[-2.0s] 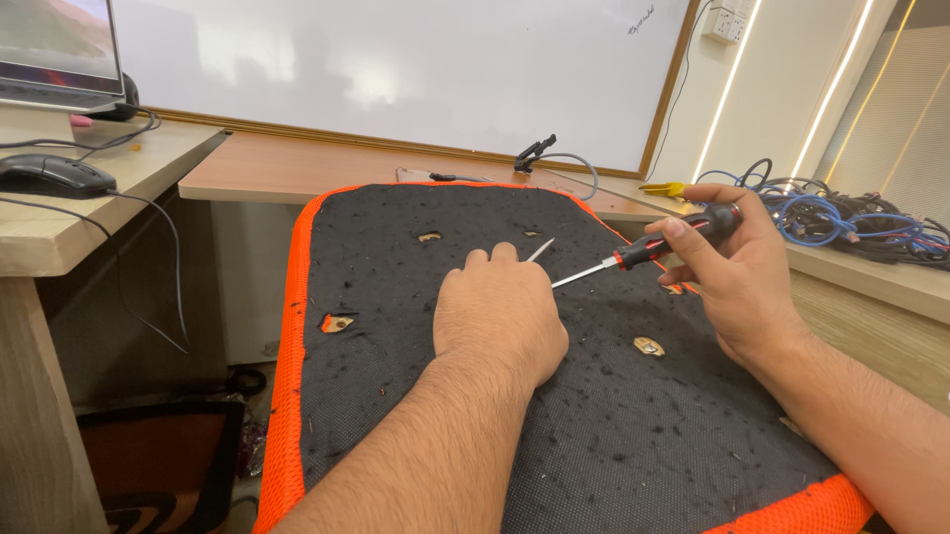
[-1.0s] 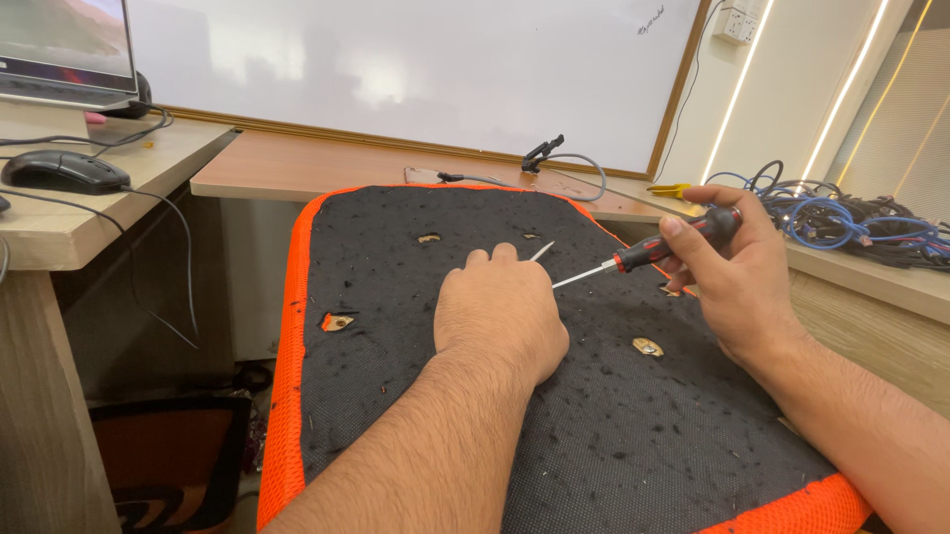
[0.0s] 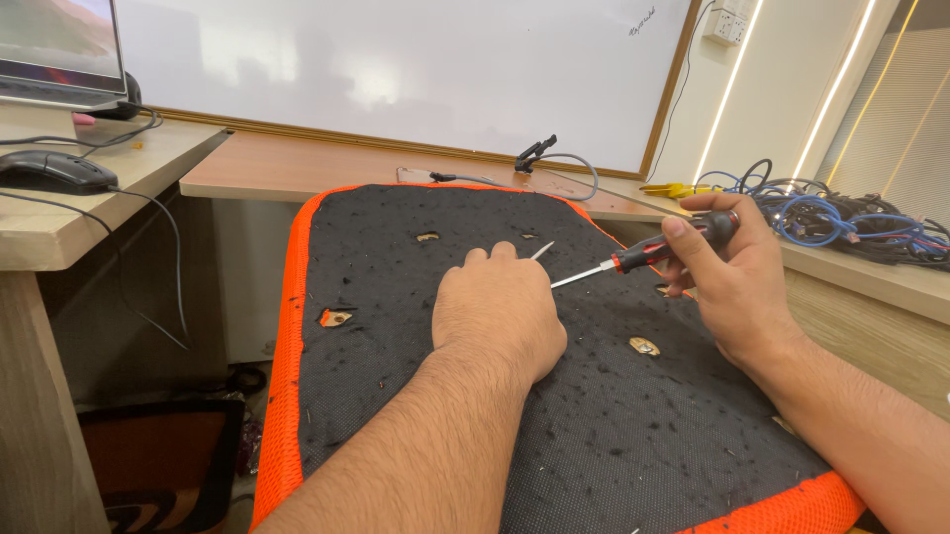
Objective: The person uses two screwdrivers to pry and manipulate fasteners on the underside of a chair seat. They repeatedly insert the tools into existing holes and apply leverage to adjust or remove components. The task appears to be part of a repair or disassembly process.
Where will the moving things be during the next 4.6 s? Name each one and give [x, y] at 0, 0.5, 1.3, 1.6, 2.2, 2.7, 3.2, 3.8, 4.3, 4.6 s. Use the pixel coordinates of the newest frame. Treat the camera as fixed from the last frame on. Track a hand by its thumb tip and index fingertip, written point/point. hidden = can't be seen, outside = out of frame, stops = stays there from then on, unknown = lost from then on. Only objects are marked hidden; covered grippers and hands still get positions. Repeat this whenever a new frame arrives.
right hand: [672, 222]/[684, 204] [679, 229]/[689, 206] [686, 241]/[694, 226] [674, 230]/[679, 220] [668, 238]/[680, 227] [674, 242]/[683, 218] [668, 239]/[677, 223] [664, 235]/[676, 222] [665, 232]/[682, 212] [670, 233]/[685, 210]

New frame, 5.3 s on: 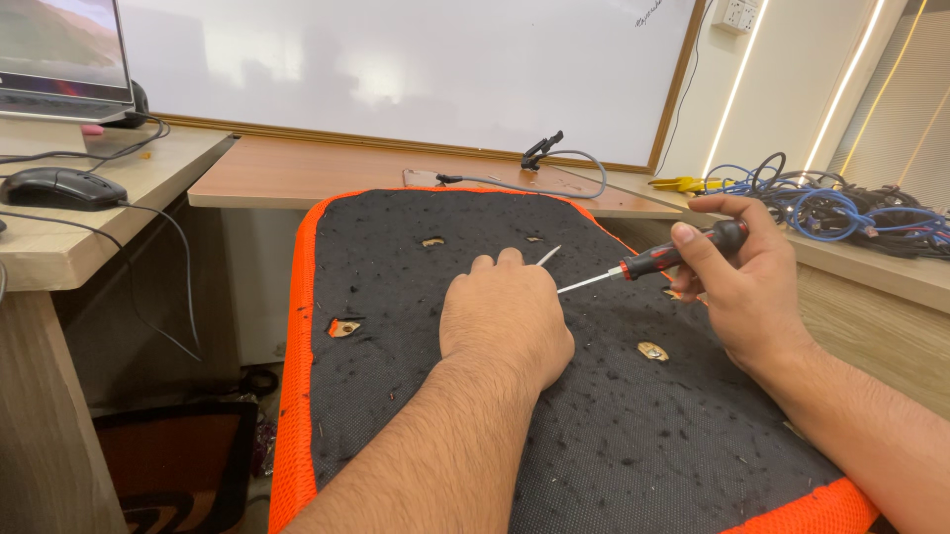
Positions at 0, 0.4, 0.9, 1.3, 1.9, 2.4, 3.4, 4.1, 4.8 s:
right hand: [680, 229]/[692, 207] [675, 233]/[689, 217] [675, 226]/[685, 216] [684, 234]/[693, 213] [676, 229]/[692, 228] [689, 235]/[698, 212] [685, 239]/[696, 212] [679, 233]/[690, 216] [689, 238]/[698, 207]

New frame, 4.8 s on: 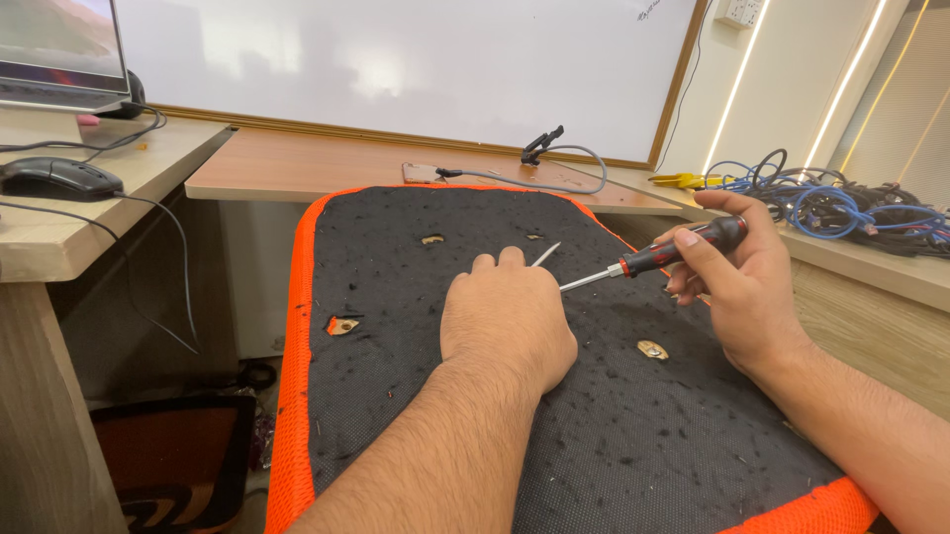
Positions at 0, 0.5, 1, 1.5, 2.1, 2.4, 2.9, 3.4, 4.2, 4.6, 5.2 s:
right hand: [689, 235]/[699, 204] [685, 240]/[696, 206] [686, 236]/[697, 208] [689, 242]/[698, 218] [676, 235]/[690, 225] [688, 241]/[694, 213] [692, 236]/[698, 215] [682, 230]/[693, 213] [689, 232]/[695, 203] [697, 230]/[698, 204] [687, 224]/[695, 230]

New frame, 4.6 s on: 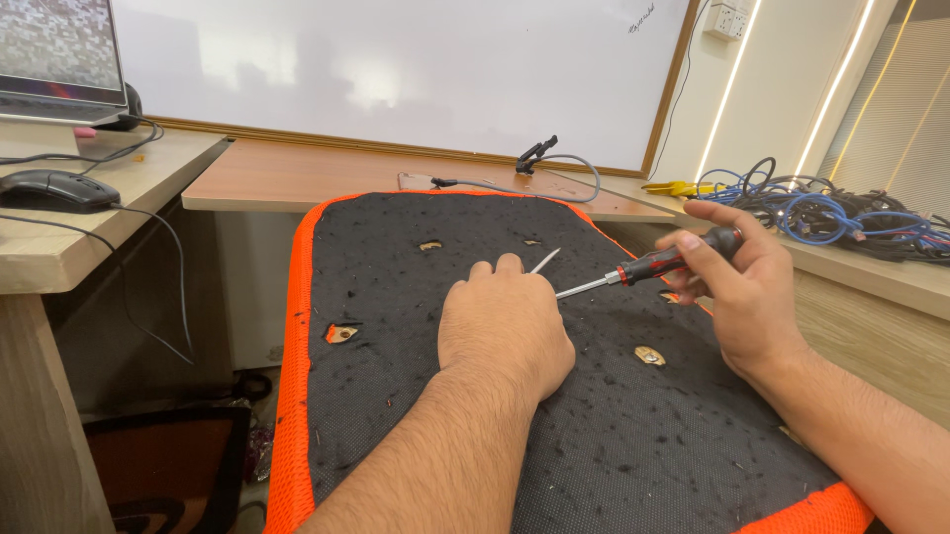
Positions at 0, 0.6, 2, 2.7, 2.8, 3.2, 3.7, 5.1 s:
right hand: [688, 236]/[688, 211] [678, 230]/[687, 237] [704, 244]/[697, 228] [674, 233]/[676, 238] [684, 243]/[680, 230] [683, 244]/[685, 225] [679, 233]/[680, 230] [669, 234]/[677, 234]

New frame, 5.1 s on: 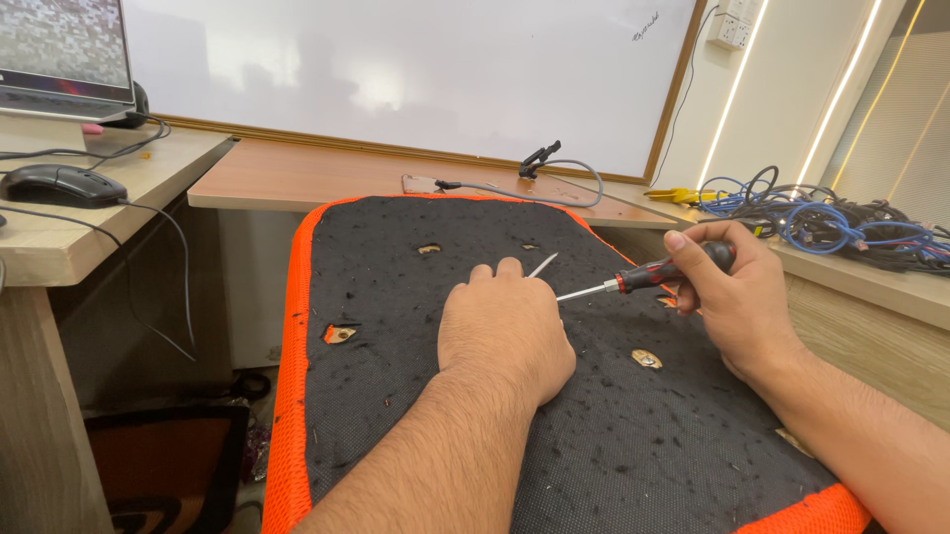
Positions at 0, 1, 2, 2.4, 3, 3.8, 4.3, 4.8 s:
red and black Phillips screwdriver: [643, 276] [646, 273] [641, 278] [645, 274] [647, 272] [644, 276] [645, 288] [678, 244]
black-handled flathead screwdriver: [509, 297] [512, 299] [510, 299] [513, 298] [513, 297] [514, 297] [512, 297] [504, 265]
left hand: [544, 338]/[523, 324] [554, 335]/[525, 323] [553, 338]/[525, 325] [556, 336]/[527, 325] [552, 340]/[526, 324] [551, 334]/[524, 326] [555, 336]/[523, 329] [510, 297]/[508, 270]
right hand: [672, 240]/[680, 241] [685, 250]/[687, 229] [680, 257]/[681, 240] [681, 251]/[684, 236] [696, 253]/[700, 241] [685, 246]/[685, 247] [679, 252]/[676, 273] [739, 236]/[723, 258]

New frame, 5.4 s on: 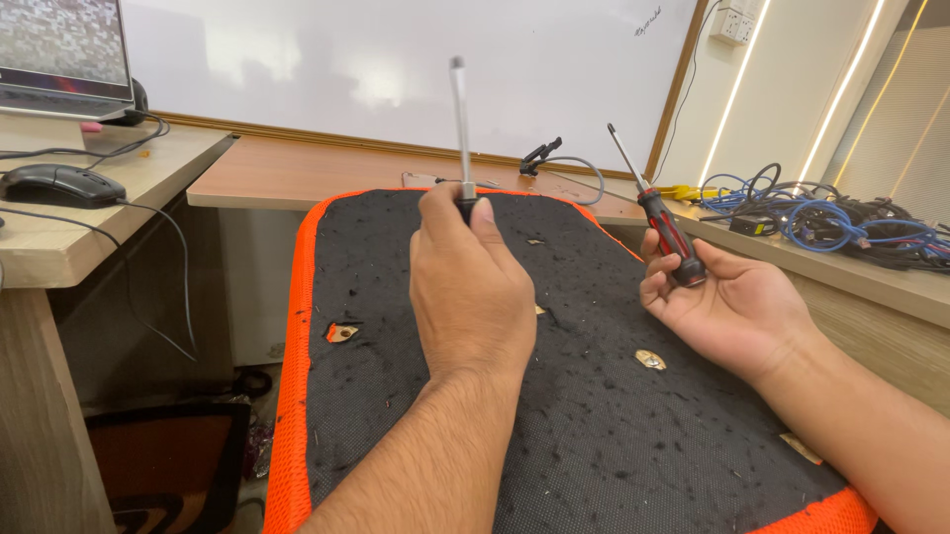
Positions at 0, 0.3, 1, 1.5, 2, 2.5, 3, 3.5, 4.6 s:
red and black Phillips screwdriver: [653, 208] [668, 251] [701, 239] [679, 239] [675, 245] [666, 242] [662, 243] stops
black-handled flathead screwdriver: [468, 190] [568, 227] [531, 301] [508, 315] stops
left hand: [480, 206]/[466, 199] [568, 259]/[557, 230] [561, 306]/[543, 298] [538, 339]/[528, 321] [544, 346]/[535, 322] [548, 339]/[541, 326] [546, 336]/[543, 328] [545, 341]/[543, 327] [545, 332]/[543, 327]
right hand: [698, 241]/[654, 227] [670, 249]/[650, 245] [663, 255]/[658, 251] [639, 266]/[647, 252] [640, 268]/[638, 262] [632, 274]/[629, 268] [631, 278]/[625, 269] stops

